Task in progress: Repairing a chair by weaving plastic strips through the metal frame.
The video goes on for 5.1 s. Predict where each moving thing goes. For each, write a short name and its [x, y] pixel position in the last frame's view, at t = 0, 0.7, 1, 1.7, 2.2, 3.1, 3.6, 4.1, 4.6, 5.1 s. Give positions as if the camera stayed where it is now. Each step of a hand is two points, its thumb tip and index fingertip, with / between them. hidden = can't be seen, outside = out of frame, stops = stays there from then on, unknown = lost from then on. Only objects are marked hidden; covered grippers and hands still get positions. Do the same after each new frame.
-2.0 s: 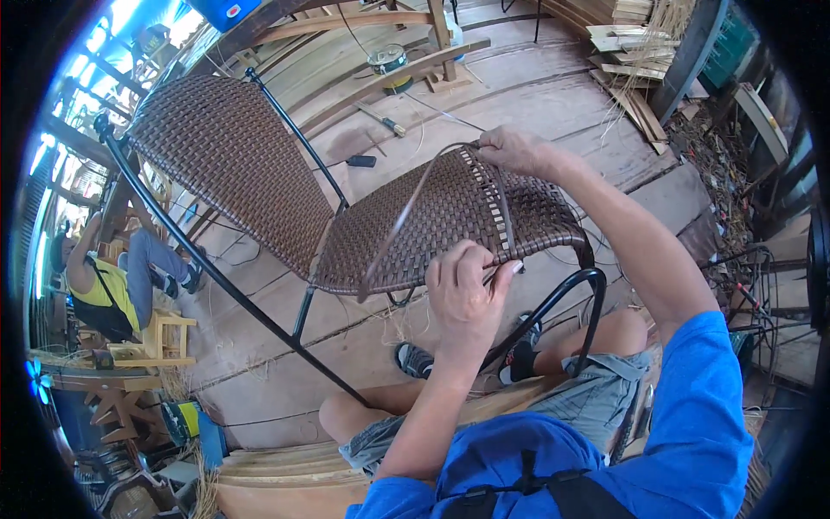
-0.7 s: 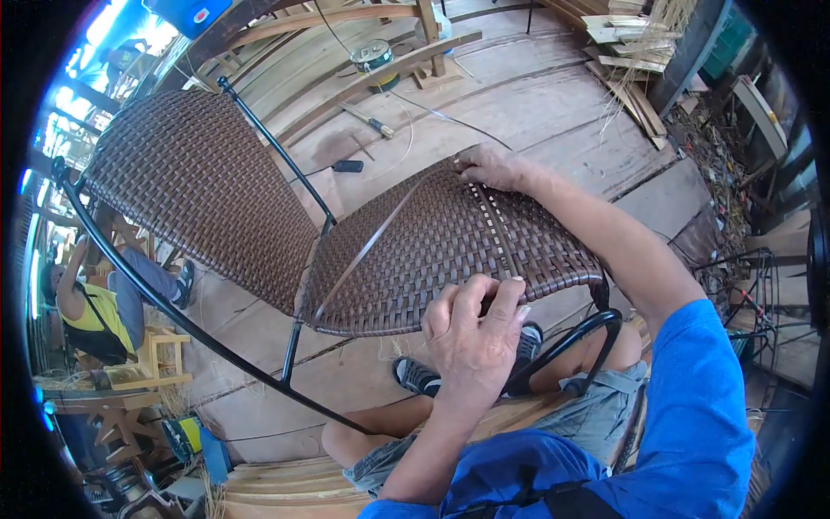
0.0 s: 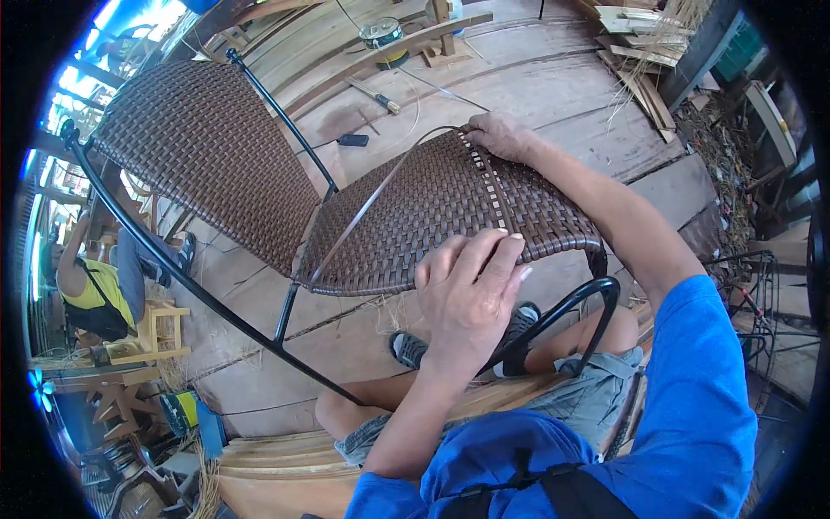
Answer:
brown woven chair with black metal frame: [363, 234] [346, 242] [343, 247] [347, 247] [364, 246] [355, 256] [353, 242] [350, 250] [353, 269] [364, 253]
long brown plastic strip: [396, 169] [382, 179] [387, 147] [398, 135] [398, 90] [344, 116] [362, 108] [401, 162] stops
left hand: [515, 276]/[515, 244] [518, 258]/[515, 232] [501, 257]/[485, 222] [503, 248]/[483, 220] [511, 241]/[500, 219] [499, 226]/[495, 211] [528, 314]/[514, 314] [520, 303]/[504, 310] [511, 316]/[492, 301] [174, 210]/[201, 215]
right hand: [468, 139]/[471, 135] [484, 180]/[517, 180] [486, 181]/[496, 174] [484, 165]/[498, 165] [457, 116]/[457, 128] [441, 89]/[448, 86] [441, 86]/[443, 95] [566, 190]/[563, 169] [541, 241]/[534, 185] [555, 235]/[545, 193]

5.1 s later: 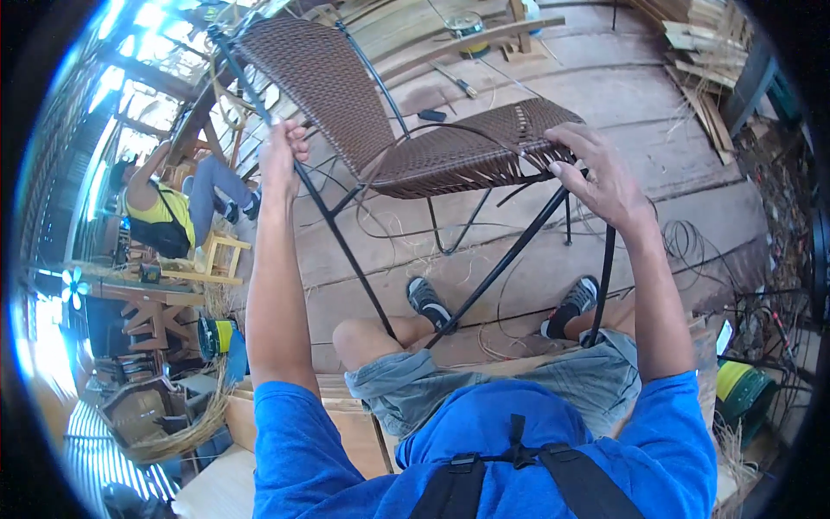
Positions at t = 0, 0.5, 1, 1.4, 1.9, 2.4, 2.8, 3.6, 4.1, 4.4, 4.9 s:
brown woven chair with black metal frame: [415, 162] [441, 141] [485, 96] [548, 109] [512, 157] [476, 181] [484, 176] [481, 181] [467, 186] [461, 171] [453, 179]
long brown plastic strip: [447, 126] [447, 126] [447, 126] [447, 126] [447, 126] [447, 126] [447, 126] [447, 126] [447, 126] [447, 126] [422, 210]
left hand: [276, 119]/[295, 129] [293, 74]/[306, 88] outside outside [335, 19]/[340, 40] [295, 111]/[300, 118] [309, 79]/[321, 96] [347, 95]/[350, 98] [376, 262]/[373, 254] [397, 279]/[392, 265] [400, 282]/[395, 270]
right hand: [563, 166]/[558, 135] [597, 151]/[595, 125] [655, 147]/[654, 125] [613, 280]/[637, 233] [632, 241]/[618, 251] [597, 261]/[586, 269] [601, 259]/[595, 268] [601, 222]/[592, 237] [557, 172]/[564, 168] [400, 212]/[414, 207] [394, 231]/[403, 256]

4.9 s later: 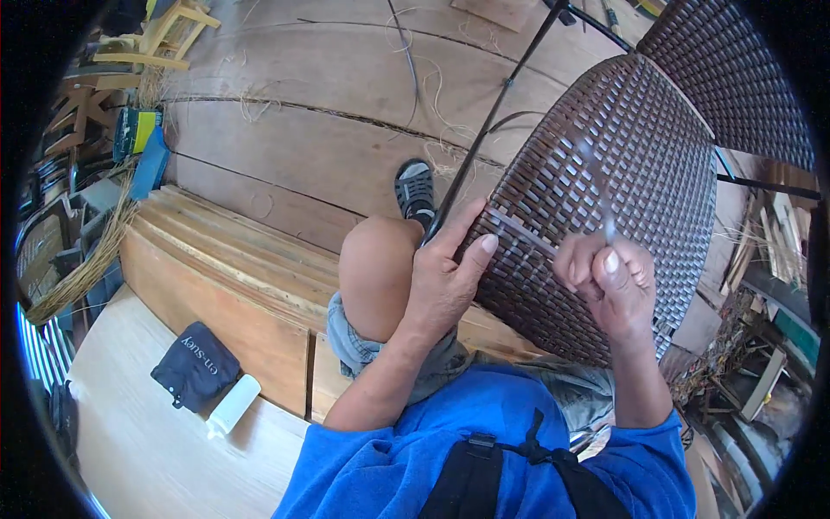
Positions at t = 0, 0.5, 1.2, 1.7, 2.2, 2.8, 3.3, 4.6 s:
brown woven chair with black metal frame: [622, 149] [620, 147] [630, 150] [646, 176] stops
long brown plastic strip: [590, 169] [551, 217] [553, 204] [742, 234] [422, 240] [718, 380] [762, 379] [495, 58]
left hand: [491, 241]/[482, 207] [485, 239]/[478, 206] [483, 233]/[479, 199] [730, 275]/[738, 247] [228, 51]/[214, 61] [658, 465]/[633, 413] [90, 108]/[90, 92] unknown
right hand: [622, 251]/[581, 274] [571, 261]/[563, 285] [570, 245]/[566, 273] unknown

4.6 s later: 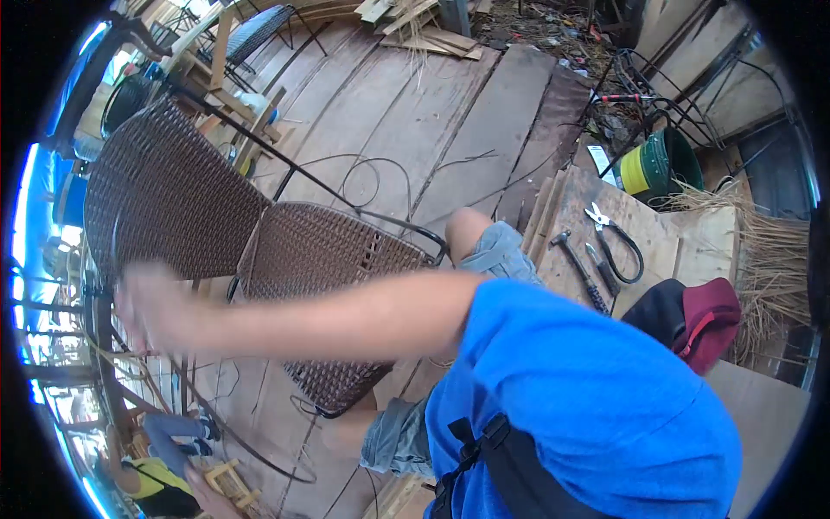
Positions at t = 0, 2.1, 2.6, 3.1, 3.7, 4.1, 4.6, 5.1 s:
long brown plastic strip: [214, 415] [286, 293] [304, 259] [349, 443] [340, 371] [413, 325] [452, 305] [448, 300]
black-handled metal snips: [612, 241] [612, 241] [612, 241] [612, 241] [612, 241] [612, 241] [612, 241] [618, 213]
left hand: [190, 474]/[190, 462] [294, 380]/[286, 369] [248, 475]/[256, 478] [292, 367]/[293, 355] [301, 407]/[298, 408] [415, 374]/[406, 361] [461, 317]/[455, 293] [452, 306]/[458, 301]
right hand: [128, 283]/[123, 305] [277, 348]/[277, 354] [440, 81]/[432, 86] [313, 376]/[310, 386] [387, 305]/[359, 311] [435, 316]/[435, 328] [559, 247]/[556, 239] [609, 222]/[615, 205]

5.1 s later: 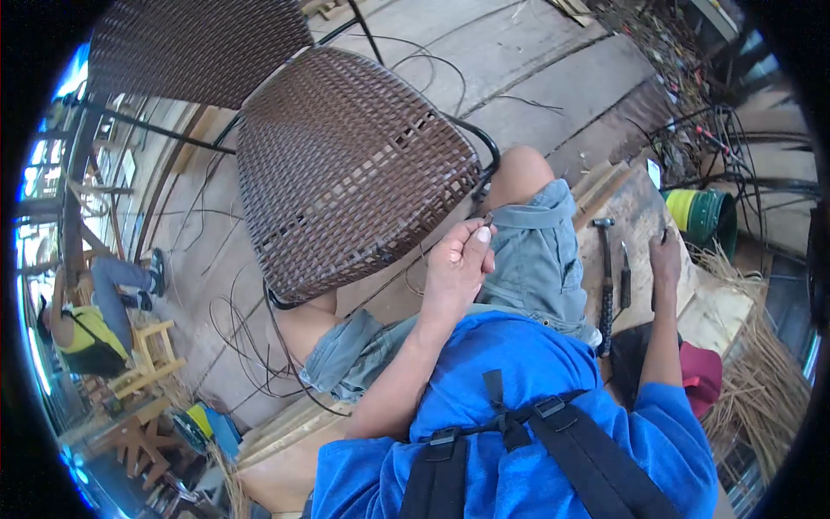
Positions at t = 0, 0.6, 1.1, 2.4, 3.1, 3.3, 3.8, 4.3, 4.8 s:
long brown plastic strip: [485, 223] [472, 200] [464, 238] [266, 299] [219, 311] [219, 301] [234, 298] [282, 239] [278, 237]
black-handled metal snips: [665, 234] [493, 210] [504, 252] [655, 257] [619, 273] stops
small black-handled knife: [625, 275] [625, 275] [625, 275] hidden [261, 238] [259, 246] [266, 243] [277, 237] [260, 230]
left hand: [487, 232]/[494, 229] [479, 208]/[485, 214] [463, 251]/[470, 246] [267, 310]/[268, 293] [249, 263]/[250, 257] [249, 259]/[252, 254] [268, 248]/[269, 241] [273, 245]/[271, 241] [267, 244]/[266, 236]
right hand: [653, 237]/[663, 226] [489, 249]/[493, 235] [517, 288]/[519, 265] [640, 265]/[643, 259] [294, 212]/[314, 201] [292, 214]/[302, 208] [294, 222]/[305, 210] [301, 214]/[318, 197] [289, 229]/[304, 215]

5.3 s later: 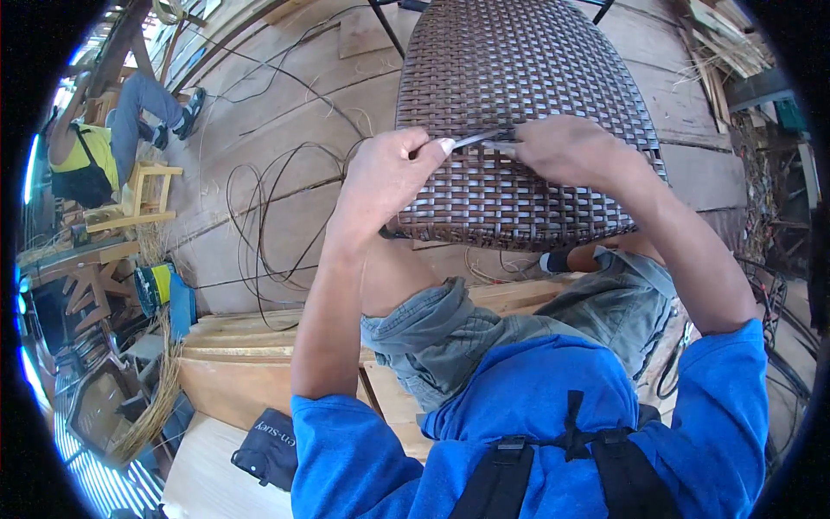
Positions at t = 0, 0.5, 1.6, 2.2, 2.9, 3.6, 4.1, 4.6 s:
long brown plastic strip: [469, 139] [447, 155] [498, 147] [482, 153] [479, 153] [492, 150] [381, 152] [636, 158]
small black-handled knife: [502, 145] [477, 154] [535, 151] [506, 153] [505, 153] [509, 152] [498, 128] [682, 139]
left hand: [438, 148]/[422, 166] [419, 153]/[400, 166] [480, 148]/[459, 153] [458, 149]/[437, 157] [457, 150]/[446, 158] [483, 147]/[464, 153] [488, 141]/[474, 140] [609, 155]/[584, 159]
right hand: [519, 149]/[537, 149] [495, 142]/[502, 142] [559, 144]/[569, 148] [521, 141]/[529, 142] [531, 149]/[526, 146] [535, 146]/[535, 144] [512, 147]/[526, 143] [661, 168]/[667, 168]

